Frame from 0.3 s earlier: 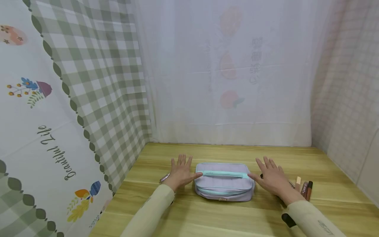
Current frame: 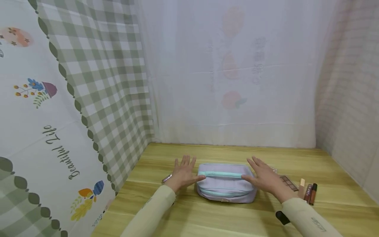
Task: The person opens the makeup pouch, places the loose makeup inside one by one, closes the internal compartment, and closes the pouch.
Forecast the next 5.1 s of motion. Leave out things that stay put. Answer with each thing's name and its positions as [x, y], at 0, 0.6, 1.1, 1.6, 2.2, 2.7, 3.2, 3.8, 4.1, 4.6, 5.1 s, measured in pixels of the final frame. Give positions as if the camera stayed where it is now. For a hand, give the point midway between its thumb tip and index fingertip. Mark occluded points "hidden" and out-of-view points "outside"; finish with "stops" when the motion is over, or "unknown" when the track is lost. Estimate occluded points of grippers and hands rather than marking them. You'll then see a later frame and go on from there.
left hand: [204, 168] [207, 172] [206, 173] [202, 167] [202, 165] [206, 167] [206, 169] [203, 172] [204, 170] [202, 171] [198, 175]
right hand: [249, 170] [241, 177] [240, 184] [240, 186] [240, 187] [240, 185] [241, 185] [240, 185] [240, 187] stops

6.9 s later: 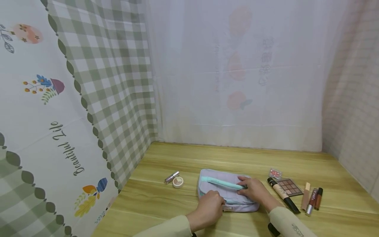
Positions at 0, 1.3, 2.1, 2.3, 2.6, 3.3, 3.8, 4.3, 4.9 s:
left hand: [227, 210] [222, 188] [220, 185] [220, 185] stops
right hand: [242, 192] [242, 192] [242, 192] [241, 201] [242, 209] [242, 208] [247, 210] [244, 209] [261, 206]

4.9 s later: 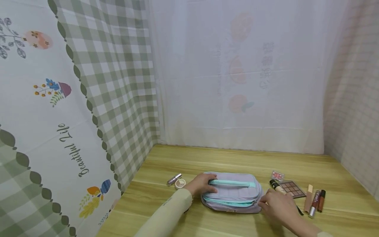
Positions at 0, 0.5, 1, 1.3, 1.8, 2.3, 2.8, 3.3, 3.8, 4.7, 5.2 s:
left hand: [222, 189] [221, 190] [221, 189] [220, 189] [220, 191] [221, 191] [219, 184] [211, 186] [211, 186] [210, 165] [209, 159]
right hand: [263, 207] [274, 191] [267, 178] [263, 176] [254, 171] [252, 171] [255, 171] [255, 188] [256, 191] [258, 170] [258, 161]

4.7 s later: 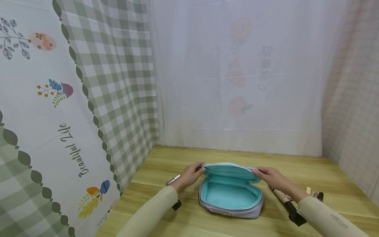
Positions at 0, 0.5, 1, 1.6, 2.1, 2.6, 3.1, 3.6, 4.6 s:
left hand: [209, 167] [208, 161] [210, 162] [213, 169] [219, 188] [218, 197] unknown
right hand: [257, 173] [257, 163] [256, 162] [255, 167] [245, 189] [246, 195] [246, 195] [245, 195] [287, 189]

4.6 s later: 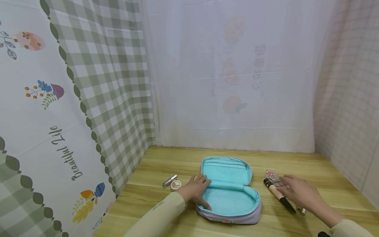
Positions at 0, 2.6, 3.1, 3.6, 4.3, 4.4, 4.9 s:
red-brown lip gloss with black cap: hidden hidden hidden [316, 184] [302, 179] [299, 179] [284, 177]

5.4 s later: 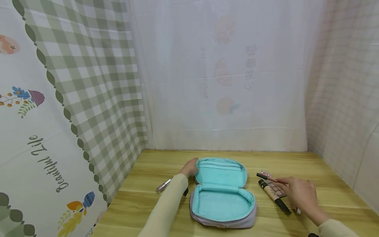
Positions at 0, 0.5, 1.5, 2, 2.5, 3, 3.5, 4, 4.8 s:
red-brown lip gloss with black cap: [268, 178] [261, 177] [247, 173] [241, 172] [235, 173] [231, 169] [228, 170] [227, 168] [229, 173]
left hand: [200, 165] [202, 163] [207, 158] [205, 160] [204, 163] stops
right hand: [282, 184] [275, 183] [261, 178] [252, 176] [246, 175] [243, 172] [239, 172] [237, 169] [241, 177]

